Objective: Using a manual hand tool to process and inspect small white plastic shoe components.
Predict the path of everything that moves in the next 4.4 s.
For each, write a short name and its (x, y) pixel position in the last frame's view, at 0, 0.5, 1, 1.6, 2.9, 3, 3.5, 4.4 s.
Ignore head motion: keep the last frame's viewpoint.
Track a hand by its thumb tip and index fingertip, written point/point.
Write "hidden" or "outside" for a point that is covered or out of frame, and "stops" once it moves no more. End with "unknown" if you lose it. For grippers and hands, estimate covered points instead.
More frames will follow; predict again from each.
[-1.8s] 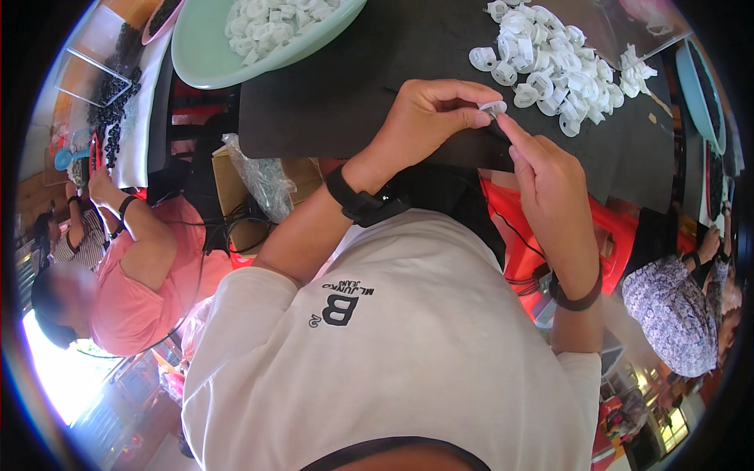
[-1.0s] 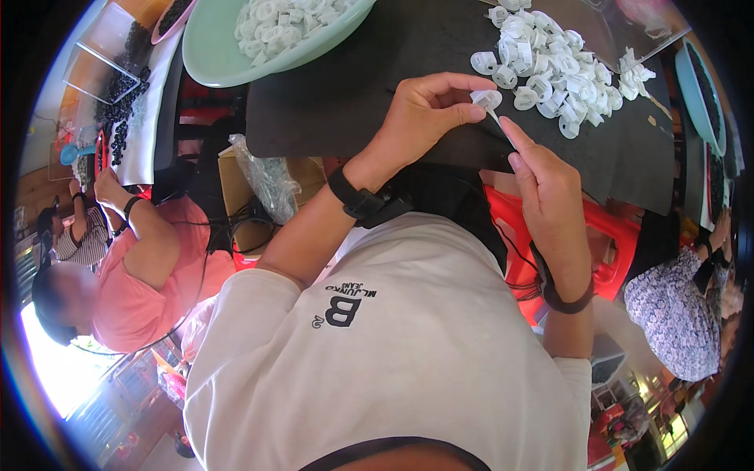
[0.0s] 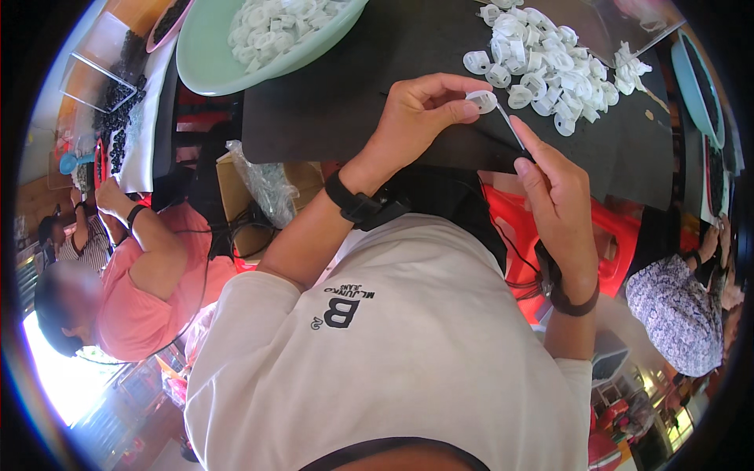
yellow-handled metal hand tool: (522, 147) (513, 145) (504, 141) (519, 155) (530, 114) (538, 120) (517, 153) (540, 166)
small white plastic shoe component: (482, 101) (483, 103) (483, 105) (482, 96) (500, 122) (500, 119) (499, 118) (439, 37)
left hand: (473, 109)/(483, 90) (474, 109)/(487, 91) (474, 112)/(486, 95) (478, 109)/(485, 83) (490, 136)/(506, 113) (489, 133)/(504, 110) (486, 131)/(502, 108) (419, 52)/(431, 22)
right hand: (523, 162)/(515, 121) (517, 155)/(504, 122) (505, 151)/(497, 120) (513, 160)/(507, 120) (505, 133)/(515, 84) (517, 132)/(526, 88) (523, 174)/(518, 136) (522, 173)/(532, 132)

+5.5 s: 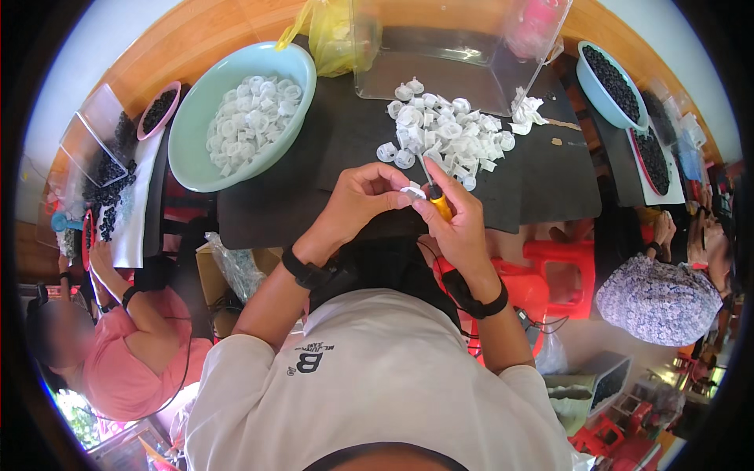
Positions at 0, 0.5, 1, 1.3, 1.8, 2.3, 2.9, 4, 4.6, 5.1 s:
yellow-handled metal hand tool: (434, 192) (439, 185) (441, 202) (437, 218) (431, 219) (443, 206) (433, 185) (438, 222) (433, 223) (430, 220)
left hand: (406, 202)/(407, 188) (405, 205)/(412, 181) (406, 200)/(410, 172) (406, 197)/(409, 169) (403, 200)/(409, 174) (404, 201)/(406, 177) (405, 209)/(412, 185) unknown
right hand: (418, 204)/(427, 160) (417, 200)/(430, 155) (439, 208)/(434, 180) (439, 225)/(429, 196) (432, 229)/(424, 200) (427, 213)/(431, 179) (422, 200)/(419, 159) (437, 228)/(428, 199) (430, 225)/(422, 198) (430, 224)/(422, 197)

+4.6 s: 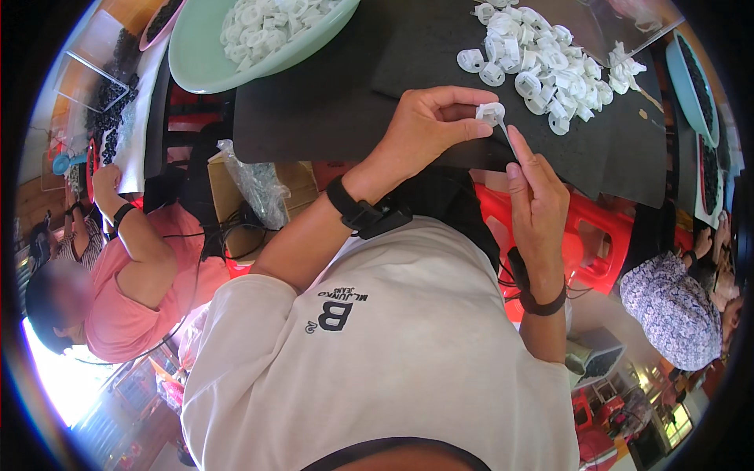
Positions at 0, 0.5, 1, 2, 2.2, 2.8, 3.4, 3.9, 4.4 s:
yellow-handled metal hand tool: (518, 162) (516, 159) (515, 159) (522, 157) (523, 157) (525, 155) (523, 120) (516, 153) (514, 150)
right hand: (514, 164)/(512, 128) (515, 163)/(512, 127) (514, 165)/(510, 132) (525, 165)/(516, 132) (525, 166)/(516, 132) (526, 170)/(511, 141) (504, 128)/(508, 86) (525, 176)/(514, 136) (526, 177)/(516, 136)

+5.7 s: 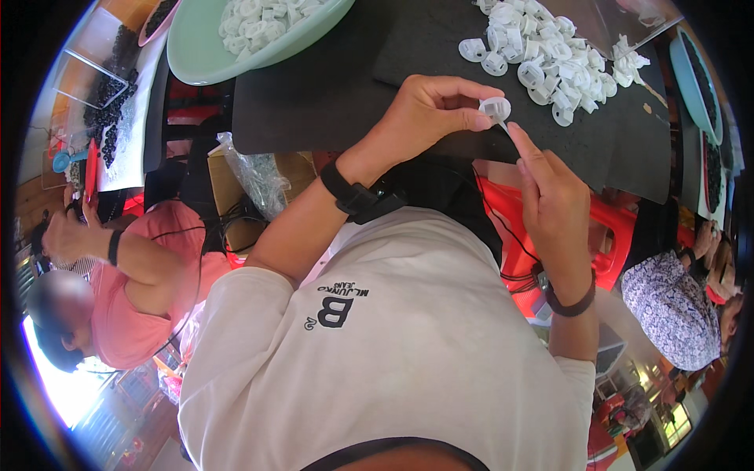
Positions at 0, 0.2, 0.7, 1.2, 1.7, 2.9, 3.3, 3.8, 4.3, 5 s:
right hand: (517, 168)/(514, 128) (512, 168)/(512, 126) (518, 166)/(511, 121) (507, 164)/(500, 120) (519, 165)/(509, 126) (517, 163)/(513, 121) (515, 157)/(509, 120) (511, 147)/(504, 114) (513, 167)/(508, 125) (514, 169)/(508, 126)

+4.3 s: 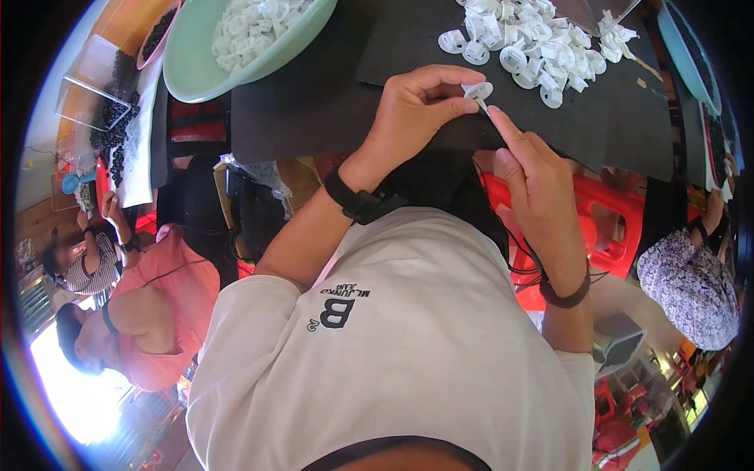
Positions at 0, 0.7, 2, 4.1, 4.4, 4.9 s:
yellow-handled metal hand tool: (496, 126) (505, 139) (535, 141) (531, 136) (526, 137) (527, 149)
small white plastic shoe component: (477, 92) (486, 99) (517, 108) stops
left hand: (470, 107)/(479, 78) (475, 111)/(490, 90) (505, 119)/(522, 98) (504, 119)/(515, 100) stops
right hand: (504, 153)/(495, 112) (506, 156)/(496, 113) (538, 166)/(533, 126) (543, 165)/(534, 122) (533, 168)/(528, 129) (528, 158)/(517, 128)

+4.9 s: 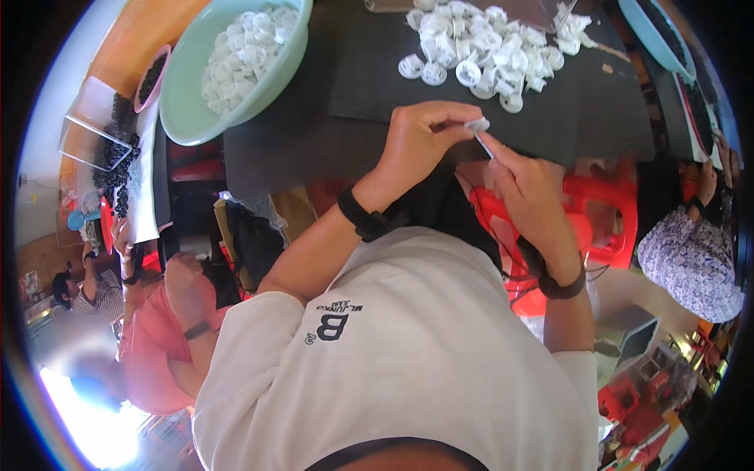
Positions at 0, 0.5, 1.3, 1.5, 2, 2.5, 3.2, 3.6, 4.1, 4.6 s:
yellow-handled metal hand tool: (492, 158) (529, 116) (522, 107) (521, 100) (513, 128) (514, 129) (530, 116) (528, 117) (514, 158) (507, 159)
small white plastic shoe component: (511, 102) (511, 102) (511, 102) (509, 102) (487, 134) (482, 130) (490, 125) (487, 127) (480, 121) (480, 122)
left hand: (464, 132)/(474, 113) (254, 43)/(253, 23) (464, 124)/(482, 98) (465, 124)/(479, 92) (482, 130)/(493, 104) (470, 132)/(476, 117) (484, 136)/(492, 112) (485, 142)/(493, 116) (477, 134)/(483, 110) (477, 134)/(483, 110)
right hand: (494, 166)/(481, 139) (510, 121)/(520, 77) (520, 114)/(519, 76) (517, 111)/(516, 67) (501, 145)/(512, 89) (486, 145)/(503, 93) (501, 132)/(509, 86) (503, 133)/(509, 88) (513, 163)/(505, 128) (509, 166)/(499, 132)

